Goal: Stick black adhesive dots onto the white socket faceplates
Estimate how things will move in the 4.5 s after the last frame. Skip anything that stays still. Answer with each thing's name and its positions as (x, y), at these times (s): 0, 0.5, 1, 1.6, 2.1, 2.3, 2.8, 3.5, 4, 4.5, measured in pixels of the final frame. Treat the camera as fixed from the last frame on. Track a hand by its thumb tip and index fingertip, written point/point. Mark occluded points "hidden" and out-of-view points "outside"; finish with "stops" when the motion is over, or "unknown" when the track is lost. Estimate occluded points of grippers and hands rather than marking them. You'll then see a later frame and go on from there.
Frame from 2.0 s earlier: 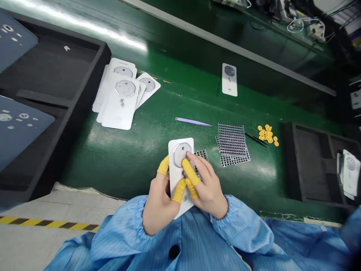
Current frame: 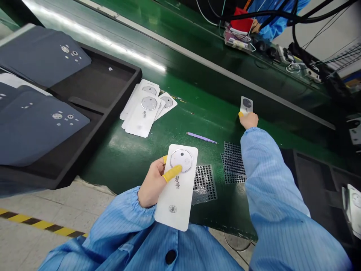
white socket faceplate: (177, 187) (170, 181) (156, 181) (160, 176) (184, 196) (186, 199) (181, 184) (188, 196) (189, 200) (199, 202)
white socket faceplate: (246, 108) (249, 108) (157, 113) (151, 115) stops
clear sheet of black adhesive dots: (203, 184) (203, 184) (203, 184) (195, 183) (198, 190) (201, 190) (193, 187) (208, 177) stops
left hand: (187, 167)/(183, 164) (181, 165)/(177, 160) (158, 169)/(154, 163) (161, 168)/(157, 164) (187, 187)/(188, 182) (187, 190)/(189, 183) (179, 181)/(181, 165) (183, 199)/(186, 182) (179, 205)/(189, 193) (193, 194)/(192, 175)
right hand: (240, 112)/(244, 115) (250, 101)/(248, 101) (160, 113)/(160, 108) (192, 189)/(189, 180) (193, 201)/(192, 190) (195, 191)/(189, 184) (196, 174)/(193, 171) (186, 202)/(180, 188) (188, 202)/(183, 183) (205, 191)/(201, 177)

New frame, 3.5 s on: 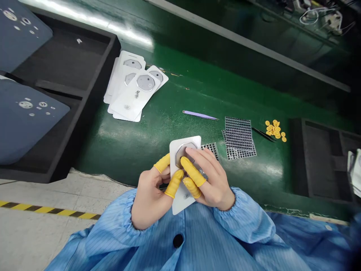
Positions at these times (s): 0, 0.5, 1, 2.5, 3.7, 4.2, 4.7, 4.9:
white socket faceplate: (185, 175) (186, 179) (192, 180) (266, 176) (273, 177) stops
white socket faceplate: (137, 93) (137, 93) (137, 93) (137, 93) (137, 93) (139, 93) (164, 140) (189, 165)
clear sheet of black adhesive dots: (209, 154) (209, 154) (209, 154) (206, 164) (194, 160) stops
left hand: (184, 179)/(185, 161) (181, 184)/(190, 172) (194, 172)/(191, 154) (186, 159)/(185, 150) (190, 160)/(191, 163) (146, 107)/(134, 90) (164, 140)/(160, 126) (188, 170)/(182, 152)
right hand: (187, 181)/(179, 168) (189, 181)/(181, 162) (207, 168)/(201, 154) (274, 166)/(291, 156) (198, 172)/(192, 161) (188, 165)/(183, 162) (200, 162)/(199, 156) (201, 161)/(198, 153)

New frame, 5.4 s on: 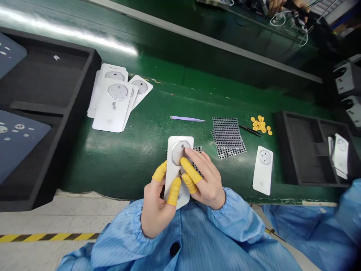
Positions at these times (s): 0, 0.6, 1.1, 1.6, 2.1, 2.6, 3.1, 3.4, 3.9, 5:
white socket faceplate: (179, 172) (180, 174) (143, 174) (174, 186) (176, 184) (165, 171) (165, 180) (166, 183) (173, 188) (173, 195)
clear sheet of black adhesive dots: (198, 151) (198, 151) (185, 161) (182, 165) (185, 166) (180, 164) (209, 169) stops
left hand: (181, 185)/(174, 161) (183, 176)/(171, 154) (144, 159)/(123, 142) (182, 176)/(181, 173) (175, 175)/(183, 172) (168, 164)/(168, 157) (169, 181)/(168, 163) (167, 182)/(172, 172) (174, 188)/(178, 180) (182, 190)/(178, 178)
right hand: (186, 178)/(181, 164) (194, 169)/(201, 148) (187, 173)/(181, 164) (185, 175)/(182, 169) (186, 176)/(178, 169) (183, 163)/(179, 157) (176, 174)/(162, 171) (177, 183)/(167, 172) (179, 187)/(172, 172) (182, 189)/(170, 173)

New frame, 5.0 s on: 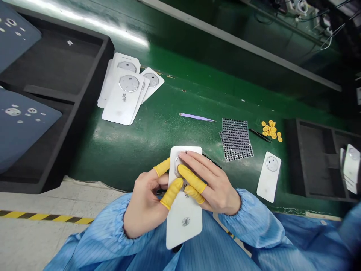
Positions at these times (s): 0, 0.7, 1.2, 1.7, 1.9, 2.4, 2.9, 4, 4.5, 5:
white socket faceplate: (185, 196) (181, 181) (279, 184) (275, 180) stops
white socket faceplate: (124, 96) (124, 96) (124, 97) (120, 122) (151, 154) (174, 172) (174, 171) (173, 175) (150, 158) (171, 173)
clear sheet of black adhesive dots: (211, 160) (211, 160) (211, 160) (199, 170) (200, 160) (192, 159) (188, 157) (197, 149) (189, 157) (188, 155)
left hand: (190, 190)/(186, 178) (188, 164)/(184, 162) (132, 104)/(105, 84) (132, 124)/(117, 108) (158, 158)/(156, 151) (185, 175)/(181, 170) (181, 170)/(180, 167) (174, 186)/(159, 157) (155, 167)/(135, 142) (180, 170)/(180, 166)
right hand: (190, 189)/(179, 171) (185, 170)/(198, 140) (287, 171)/(296, 158) (193, 183)/(197, 165) (193, 176)/(188, 165) (191, 174)/(185, 168) (184, 172)/(179, 170) (179, 181)/(176, 168) (185, 173)/(186, 156) (188, 174)/(186, 162)

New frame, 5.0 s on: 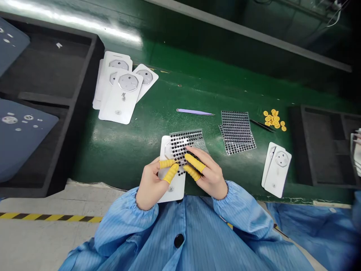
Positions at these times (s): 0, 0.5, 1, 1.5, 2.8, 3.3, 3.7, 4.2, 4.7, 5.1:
white socket faceplate: (171, 170) (174, 171) (146, 165) (175, 169) (191, 150) (214, 156) (236, 162) (273, 171) stops
white socket faceplate: (122, 96) (122, 96) (122, 96) (122, 96) (122, 96) (122, 94) (77, 82) (143, 153) (155, 151) (167, 156)
clear sheet of black adhesive dots: (188, 151) (186, 149) (184, 150) (189, 137) (189, 137) (189, 137) (189, 137) (180, 147) (192, 152) (182, 157)
left hand: (180, 167)/(181, 162) (172, 176)/(182, 164) (151, 166)/(153, 153) (175, 183)/(158, 153) (186, 157)/(180, 153) (119, 108)/(111, 101) (84, 103)/(63, 84) (149, 165)/(150, 159) (159, 163)/(163, 159) (176, 167)/(176, 164)
right hand: (188, 170)/(185, 158) (193, 172)/(181, 168) (185, 162)/(179, 156) (177, 178)/(170, 167) unknown

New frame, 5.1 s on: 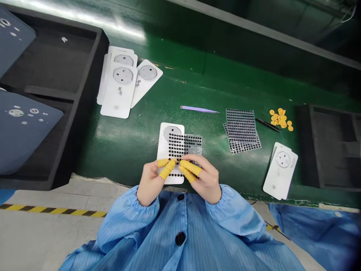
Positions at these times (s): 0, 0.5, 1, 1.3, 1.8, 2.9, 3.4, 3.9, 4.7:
white socket faceplate: (171, 153) (173, 148) (153, 152) (181, 165) (182, 164) (176, 168) (174, 167) (139, 163) (185, 175)
clear sheet of black adhesive dots: (185, 154) (182, 149) (187, 134) (187, 134) (187, 134) (187, 134) (187, 134) (186, 147) (183, 146)
left hand: (179, 164)/(179, 162) (175, 168)/(180, 162) (157, 168)/(133, 141) (181, 183)/(169, 155) (183, 182)/(171, 157) (180, 163)/(177, 157) (179, 160)/(174, 155) (141, 152)/(128, 133) (183, 159)/(183, 159)
right hand: (185, 170)/(179, 165) (182, 164)/(176, 159) (187, 157)/(183, 152) (193, 163)/(182, 150) (198, 167)/(186, 152) (188, 159)/(191, 145) (182, 161)/(186, 148) (191, 160)/(185, 154) (189, 163)/(182, 159)

